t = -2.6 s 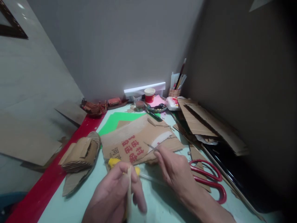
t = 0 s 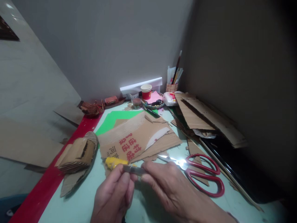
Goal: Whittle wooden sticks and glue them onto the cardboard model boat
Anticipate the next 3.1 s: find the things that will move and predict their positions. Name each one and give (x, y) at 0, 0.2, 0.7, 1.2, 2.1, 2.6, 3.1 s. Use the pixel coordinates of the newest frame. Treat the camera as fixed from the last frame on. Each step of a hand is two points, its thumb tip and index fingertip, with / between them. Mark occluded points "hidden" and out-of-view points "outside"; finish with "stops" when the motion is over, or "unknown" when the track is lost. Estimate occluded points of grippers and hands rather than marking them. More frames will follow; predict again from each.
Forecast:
thin wooden stick: hidden (126, 184) (125, 182) (124, 174) (124, 181) hidden hidden
slim metal craft knife: (141, 172) (142, 172) (140, 171) (145, 160) (141, 172) stops
right hand: (143, 174)/(148, 186) (143, 174)/(146, 185) (155, 185)/(133, 167) (146, 168)/(136, 155) (145, 176)/(145, 182) (144, 177)/(147, 187) (144, 176)/(144, 185)

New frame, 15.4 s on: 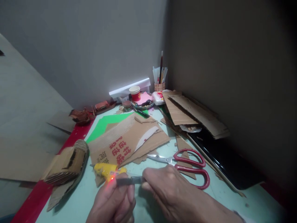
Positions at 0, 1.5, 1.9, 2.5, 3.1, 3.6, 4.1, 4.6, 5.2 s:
thin wooden stick: hidden hidden hidden (107, 171) (115, 148) (126, 153) (125, 154) (127, 152) (120, 148)
slim metal craft knife: (138, 180) (148, 162) (150, 154) (132, 146) (139, 148) (142, 145) (139, 149) (140, 151) (137, 148)
right hand: (146, 184)/(152, 195) (153, 171)/(156, 179) (152, 159)/(155, 170) (130, 152)/(143, 167) (142, 151)/(138, 162) (146, 148)/(148, 162) (141, 150)/(145, 164) (141, 151)/(145, 165) (143, 149)/(138, 155)

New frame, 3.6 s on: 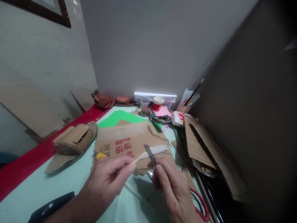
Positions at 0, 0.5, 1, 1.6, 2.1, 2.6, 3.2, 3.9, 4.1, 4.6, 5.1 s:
thin wooden stick: (136, 161) (135, 161) (136, 159) (133, 152) (135, 156) (138, 160) (136, 160) (139, 168) (135, 167) (132, 174) (135, 167)
slim metal craft knife: (154, 161) (149, 164) (148, 164) (148, 161) (149, 163) (147, 165) (146, 165) (162, 159) (157, 162) (148, 169) (151, 168)
left hand: (136, 161)/(134, 177) (135, 162)/(132, 181) (134, 163)/(130, 180) (133, 154)/(133, 169) unknown
right hand: (158, 167)/(154, 182) (152, 166)/(149, 182) (149, 166)/(147, 183) (154, 167)/(145, 169) (148, 168)/(139, 172) (146, 170)/(135, 165) (147, 169)/(137, 172) (153, 161)/(157, 178) (149, 166)/(153, 185) (140, 176)/(140, 189) (152, 174)/(147, 189)

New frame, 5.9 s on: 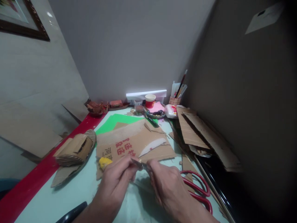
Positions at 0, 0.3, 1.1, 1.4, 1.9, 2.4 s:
left hand: (135, 164)/(138, 176) (133, 161)/(132, 178) (132, 162)/(131, 179) (131, 164)/(130, 182) (130, 165)/(131, 178) (129, 165)/(129, 182)
right hand: (154, 171)/(149, 180) (155, 173)/(149, 179) (155, 175)/(148, 180) (155, 177)/(146, 180) (156, 182)/(144, 178) (156, 182)/(144, 179)

